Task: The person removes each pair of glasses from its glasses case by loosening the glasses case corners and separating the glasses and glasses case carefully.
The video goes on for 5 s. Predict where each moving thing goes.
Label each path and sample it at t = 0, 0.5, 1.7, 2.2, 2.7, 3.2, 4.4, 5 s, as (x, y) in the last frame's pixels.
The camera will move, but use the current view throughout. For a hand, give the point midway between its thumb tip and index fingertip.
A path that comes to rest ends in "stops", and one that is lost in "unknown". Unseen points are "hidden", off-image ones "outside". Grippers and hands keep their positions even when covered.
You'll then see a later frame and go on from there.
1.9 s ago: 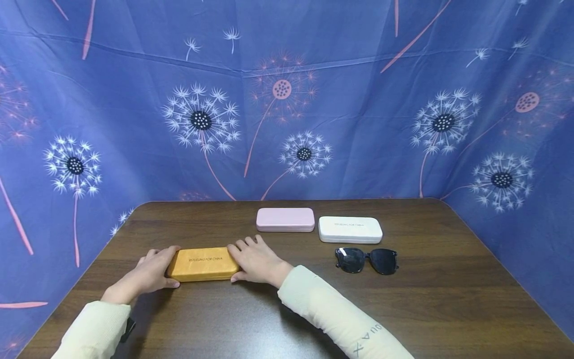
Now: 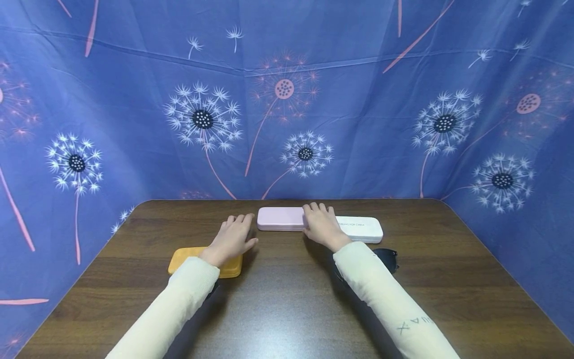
pink glasses case: (286, 218) (286, 218) (286, 218) (285, 218) (286, 219) (287, 228) (291, 257) (291, 262)
left hand: (259, 229) (266, 222) (270, 221) (269, 223) (267, 222) (268, 230) (271, 262) (272, 266)
right hand: (310, 221) (312, 220) (311, 224) (310, 223) (310, 223) (312, 232) (319, 261) (320, 265)

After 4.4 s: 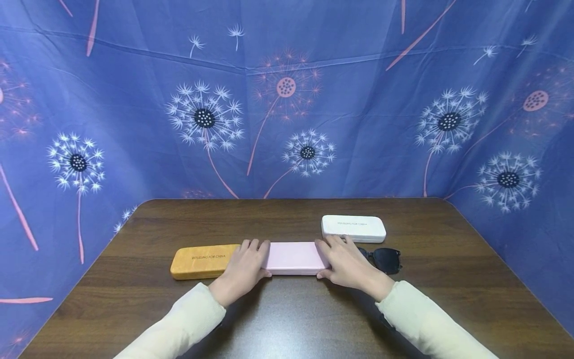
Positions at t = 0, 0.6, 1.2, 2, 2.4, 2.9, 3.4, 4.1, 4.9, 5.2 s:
right hand: (322, 261) (323, 265) (322, 265) (321, 267) (322, 266) (321, 265) (321, 262) (321, 257) (321, 251) (324, 244)

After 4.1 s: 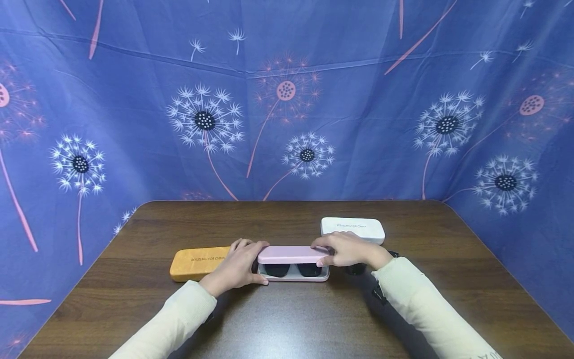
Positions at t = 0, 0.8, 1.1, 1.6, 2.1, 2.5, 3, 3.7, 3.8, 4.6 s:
black sunglasses: (293, 269) (293, 269) (293, 269) (293, 269) (293, 269) (293, 269) (293, 269) (293, 269) (293, 269) (285, 260)
right hand: (320, 259) (320, 253) (322, 245) (320, 236) (321, 231) (321, 234) (313, 245) (305, 262) (304, 263) (299, 262)

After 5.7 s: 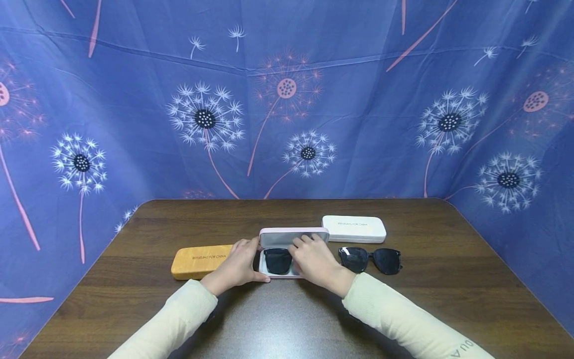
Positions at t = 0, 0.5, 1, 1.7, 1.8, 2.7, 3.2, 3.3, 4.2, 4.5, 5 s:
black sunglasses: (285, 260) (289, 259) (305, 259) (331, 262) (334, 263) (357, 273) (363, 277) (365, 278) (368, 283) (368, 284) (362, 286)
right hand: (299, 259) (303, 256) (321, 256) (348, 261) (351, 261) (376, 272) (382, 275) (383, 276) (385, 282) (385, 282) (378, 274)

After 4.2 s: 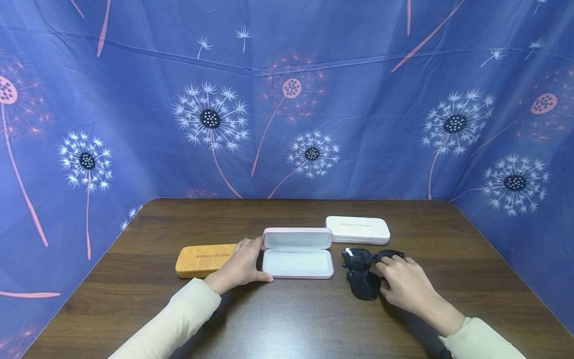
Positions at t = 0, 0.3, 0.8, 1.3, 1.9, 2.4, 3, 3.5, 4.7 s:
right hand: (390, 283) (390, 283) (383, 275) (360, 256) (340, 239) (331, 233) (329, 236) (324, 235) (322, 232)

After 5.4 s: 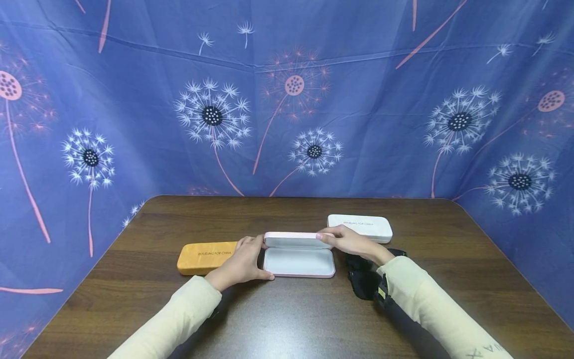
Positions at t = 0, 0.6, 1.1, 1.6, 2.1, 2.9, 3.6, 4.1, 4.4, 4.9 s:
right hand: (322, 238) (322, 245) (322, 249) (321, 252) (321, 262) (321, 266) stops

